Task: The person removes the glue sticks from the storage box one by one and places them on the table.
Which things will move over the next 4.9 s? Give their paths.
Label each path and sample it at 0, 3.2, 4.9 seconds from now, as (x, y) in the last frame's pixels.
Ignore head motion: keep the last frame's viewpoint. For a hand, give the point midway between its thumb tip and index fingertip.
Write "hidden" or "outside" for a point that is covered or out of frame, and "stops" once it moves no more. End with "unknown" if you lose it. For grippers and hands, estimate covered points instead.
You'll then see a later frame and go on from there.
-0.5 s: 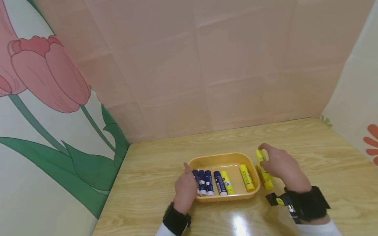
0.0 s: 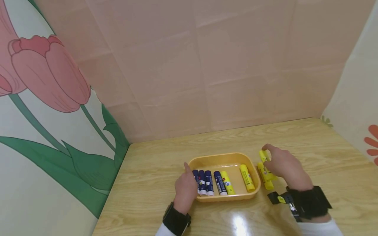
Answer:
yellow glue stick: (268, 165) hidden (271, 173)

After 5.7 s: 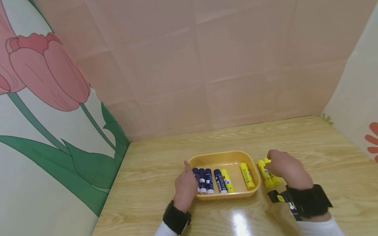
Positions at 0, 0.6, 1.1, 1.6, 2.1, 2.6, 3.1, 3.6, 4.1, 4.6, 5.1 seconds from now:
yellow glue stick: (247, 176) (247, 176) (247, 176) (247, 176) (247, 176) (243, 169) hidden hidden hidden hidden hidden
right hand: (279, 163) (278, 163) (273, 164) (266, 164) (255, 169) (252, 171) (253, 173) (253, 170) (250, 168) stops

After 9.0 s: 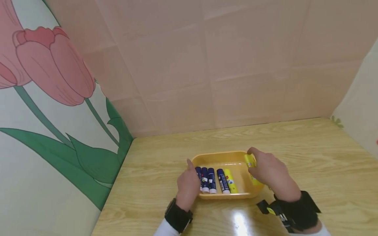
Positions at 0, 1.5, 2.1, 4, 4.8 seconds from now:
yellow glue stick: (252, 168) (269, 167) (277, 167) (288, 170) (289, 170)
right hand: (259, 162) (277, 161) (285, 161) (296, 162) (297, 162)

